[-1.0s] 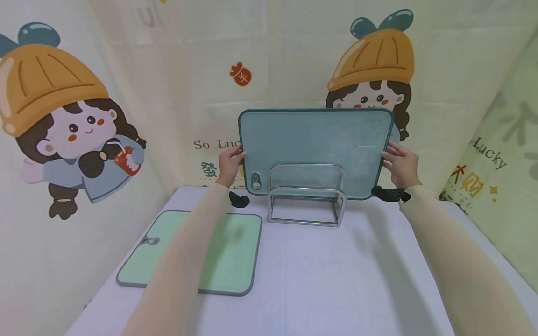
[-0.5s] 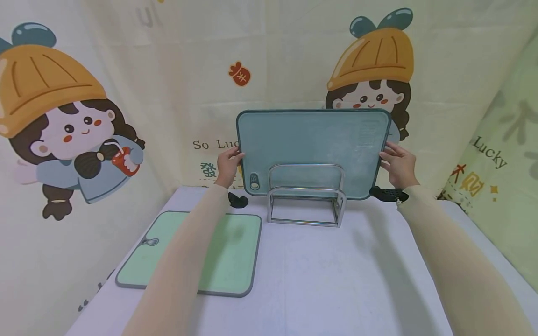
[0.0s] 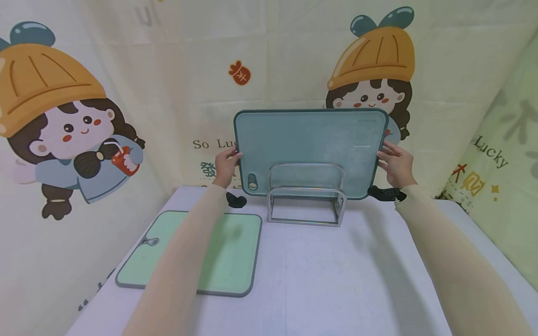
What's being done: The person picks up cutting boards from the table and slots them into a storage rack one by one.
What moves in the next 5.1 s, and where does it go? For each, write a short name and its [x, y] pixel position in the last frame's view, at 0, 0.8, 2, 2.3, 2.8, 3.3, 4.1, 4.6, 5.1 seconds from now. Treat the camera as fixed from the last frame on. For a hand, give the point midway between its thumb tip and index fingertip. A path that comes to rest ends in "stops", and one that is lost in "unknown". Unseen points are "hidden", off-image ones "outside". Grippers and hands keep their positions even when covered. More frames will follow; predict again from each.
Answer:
left hand: [240, 148] [238, 151] [239, 152] [239, 151] [237, 159] [249, 180] [267, 212] [257, 221] unknown
right hand: [383, 144] [382, 146] [381, 147] [380, 147] [384, 149] [369, 168] [334, 205] [315, 218] [295, 226]

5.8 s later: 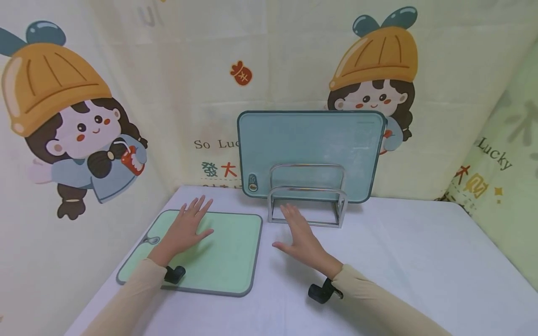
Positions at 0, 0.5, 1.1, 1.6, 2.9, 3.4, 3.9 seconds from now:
left hand: [210, 217] [193, 217] [177, 223] [170, 227] [165, 234] [153, 223] [146, 232]
right hand: [277, 227] [266, 232] [256, 237] [253, 242] [247, 257] [250, 244] [260, 237]

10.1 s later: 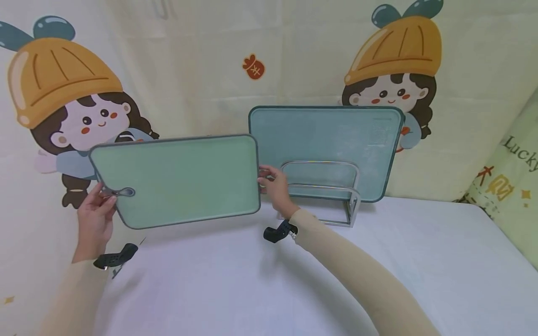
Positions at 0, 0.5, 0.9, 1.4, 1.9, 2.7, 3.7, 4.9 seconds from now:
light green cutting board: [182, 181] [190, 172] [198, 168] [205, 165] [211, 160] [240, 161] [272, 156] [307, 156]
left hand: [104, 187] [113, 176] [123, 172] [132, 169] [139, 163] [173, 164] [203, 157] [239, 155]
right hand: [256, 172] [265, 164] [272, 160] [278, 157] [284, 153] [311, 154] [343, 152] [383, 154]

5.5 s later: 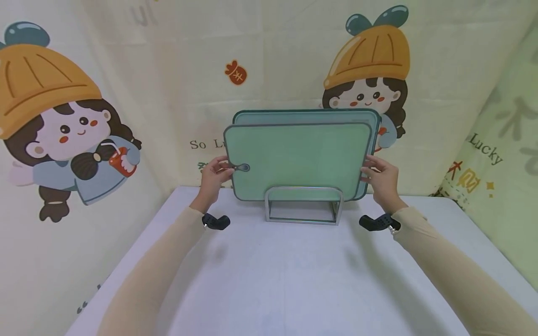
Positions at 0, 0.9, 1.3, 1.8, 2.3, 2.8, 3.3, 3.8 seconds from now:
light green cutting board: [297, 162] [300, 169] [301, 170] stops
left hand: [231, 163] [235, 168] [236, 168] [237, 169] [237, 170] [238, 169] stops
right hand: [366, 160] [369, 168] stops

